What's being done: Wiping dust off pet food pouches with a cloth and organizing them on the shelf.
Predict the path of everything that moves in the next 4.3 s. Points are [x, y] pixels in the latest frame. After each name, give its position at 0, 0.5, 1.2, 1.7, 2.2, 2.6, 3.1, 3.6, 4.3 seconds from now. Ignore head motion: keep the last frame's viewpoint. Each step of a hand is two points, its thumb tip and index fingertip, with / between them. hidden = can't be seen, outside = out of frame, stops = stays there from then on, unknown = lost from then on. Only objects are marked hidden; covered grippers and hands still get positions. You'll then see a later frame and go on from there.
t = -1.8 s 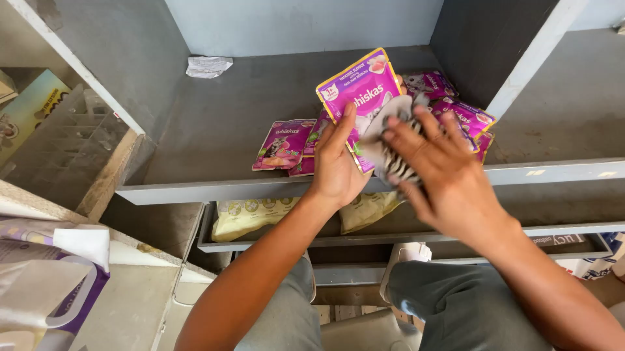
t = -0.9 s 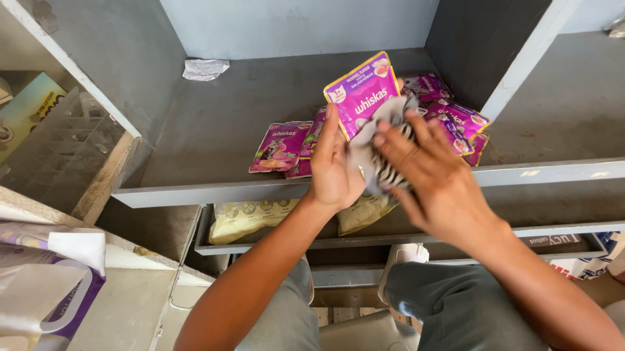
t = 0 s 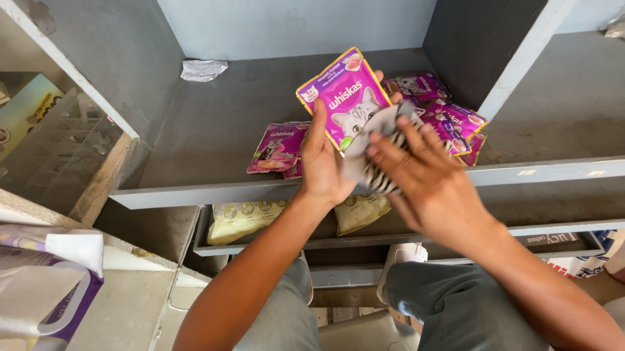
purple Whiskas cat food pouch: [350, 105] [345, 106] [346, 104] [346, 105] [346, 107] [348, 106] [357, 113] [394, 110] hidden
grey and black striped cloth: [386, 151] [391, 155] [383, 155] [393, 154] [376, 171] [395, 154] [431, 126] [390, 163] [412, 151]
left hand: [312, 98]/[373, 78] [309, 100]/[368, 79] [310, 100]/[365, 75] [311, 100]/[368, 75] [309, 102]/[362, 75] [313, 100]/[369, 75] [319, 101]/[369, 77] [328, 117]/[395, 103] [353, 131]/[412, 121]
right hand: [386, 195]/[375, 151] [393, 189]/[376, 149] [388, 200]/[373, 155] [399, 187]/[383, 145] [383, 214]/[361, 171] [398, 190]/[383, 148] [430, 156]/[431, 111] [395, 209]/[369, 166] [405, 184]/[403, 137]

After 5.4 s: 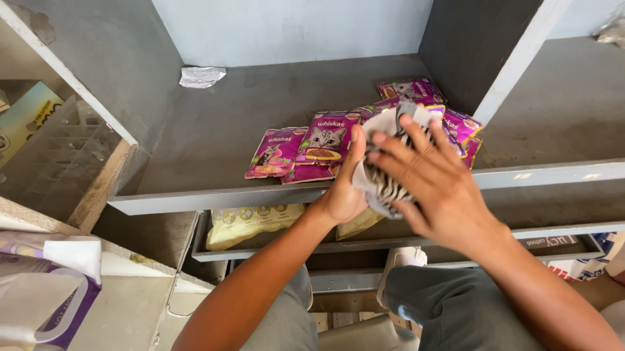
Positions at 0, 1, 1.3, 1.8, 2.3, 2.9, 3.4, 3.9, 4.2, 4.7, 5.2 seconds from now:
purple Whiskas cat food pouch: [410, 122] [387, 121] [359, 117] [360, 113] [385, 114] [397, 134] [395, 112] [415, 113] stops
grey and black striped cloth: [393, 161] [399, 155] [386, 161] [372, 175] [401, 153] [447, 149] [391, 149] [398, 156] [401, 155] [407, 145] [388, 157]
left hand: [351, 131]/[407, 125] [333, 126]/[392, 114] [319, 112]/[368, 100] [318, 104]/[374, 93] [343, 124]/[406, 114] [368, 124]/[393, 117] [333, 121]/[396, 114] [342, 131]/[404, 121] [336, 129]/[405, 119] [342, 132]/[406, 114] [342, 131]/[393, 126]
right hand: [391, 201]/[376, 156] [398, 180]/[389, 136] [387, 193]/[374, 155] [375, 219]/[351, 182] [392, 165]/[402, 113] [425, 149]/[423, 137] [384, 193]/[375, 152] [384, 181]/[396, 134] [391, 178]/[403, 130] [388, 181]/[395, 134] [378, 200]/[368, 159]

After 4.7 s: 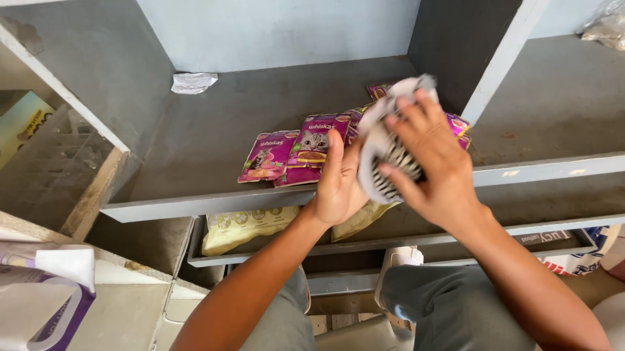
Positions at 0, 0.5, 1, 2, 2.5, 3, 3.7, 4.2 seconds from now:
purple Whiskas cat food pouch: [396, 111] [396, 110] [398, 110] [402, 110] [378, 116] [382, 109] [371, 109] [361, 105]
grey and black striped cloth: [393, 144] [375, 157] [394, 143] [380, 159] [396, 146] [388, 156] [386, 149] [380, 155]
left hand: [327, 134]/[391, 113] [328, 133]/[379, 126] [336, 135]/[393, 124] [337, 132]/[393, 123] [340, 134]/[392, 122] [336, 131]/[377, 114] [340, 124]/[370, 108] [338, 124]/[372, 112]
right hand: [375, 181]/[379, 134] [367, 200]/[355, 160] [391, 160]/[394, 119] [374, 201]/[364, 160] [392, 164]/[392, 125] [378, 186]/[372, 146] [388, 172]/[380, 131] [379, 193]/[367, 153]

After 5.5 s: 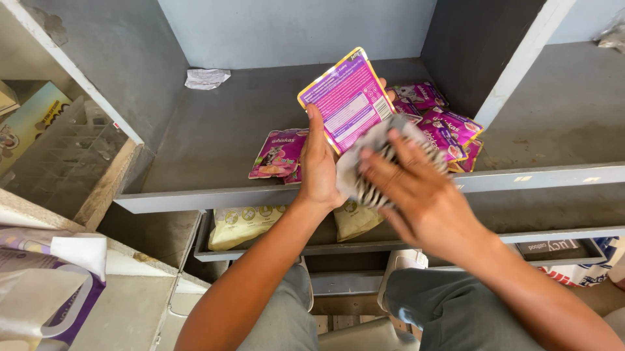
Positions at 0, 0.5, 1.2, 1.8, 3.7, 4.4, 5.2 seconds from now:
purple Whiskas cat food pouch: [350, 105] [355, 112] [408, 115] [449, 107] outside outside hidden
grey and black striped cloth: [386, 164] [422, 136] [392, 160] [486, 156] [499, 142] [496, 143] [491, 139]
left hand: [305, 103]/[369, 81] [310, 104]/[367, 79] [346, 125]/[408, 114] [425, 124]/[408, 55] outside outside unknown
right hand: [381, 200]/[374, 159] [425, 154]/[432, 115] [386, 185]/[392, 134] [463, 152]/[466, 149] [513, 118]/[490, 128] [509, 123]/[485, 126] [515, 112]/[491, 126]

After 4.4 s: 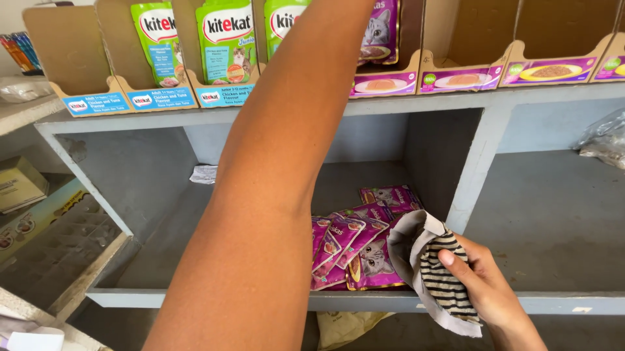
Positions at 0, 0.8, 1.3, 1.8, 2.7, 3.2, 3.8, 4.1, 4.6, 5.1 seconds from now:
grey and black striped cloth: [437, 271] [439, 263] [459, 256] [454, 260] [328, 285] [315, 281] [320, 280] [321, 279] [317, 287] [317, 290]
purple Whiskas cat food pouch: [318, 240] [318, 240] [318, 240] [302, 251] [358, 244] [334, 235] [342, 237] [346, 238] [351, 241] [357, 243]
right hand: [444, 253]/[428, 252] [454, 239]/[439, 249] [475, 244]/[464, 234] [472, 244]/[465, 234] [330, 323]/[321, 282] [309, 324]/[294, 285] [311, 319]/[301, 276] [312, 317]/[304, 274] [315, 319]/[302, 280] [317, 321]/[303, 279]

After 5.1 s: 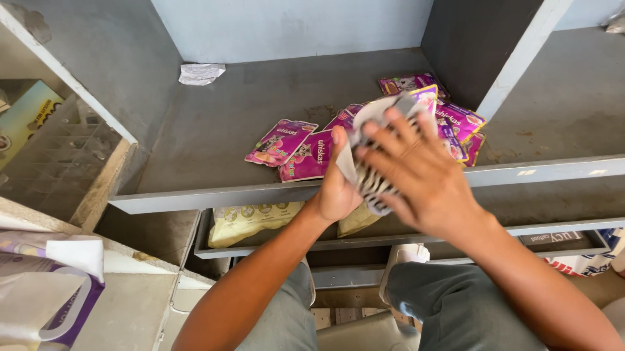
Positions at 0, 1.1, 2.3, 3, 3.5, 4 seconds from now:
grey and black striped cloth: [383, 154] [379, 153] [379, 157] [388, 153] [388, 169] [404, 143]
purple Whiskas cat food pouch: [405, 115] [398, 112] [399, 114] [381, 114] [393, 115] hidden
left hand: [330, 133]/[388, 117] [328, 138]/[377, 118] [328, 137]/[382, 119] [316, 127]/[382, 115] [323, 133]/[389, 119] [332, 135]/[396, 111]
right hand: [380, 186]/[371, 142] [375, 184]/[365, 141] [372, 190]/[363, 143] [383, 180]/[379, 137] [380, 198]/[371, 152] [392, 177]/[397, 128]

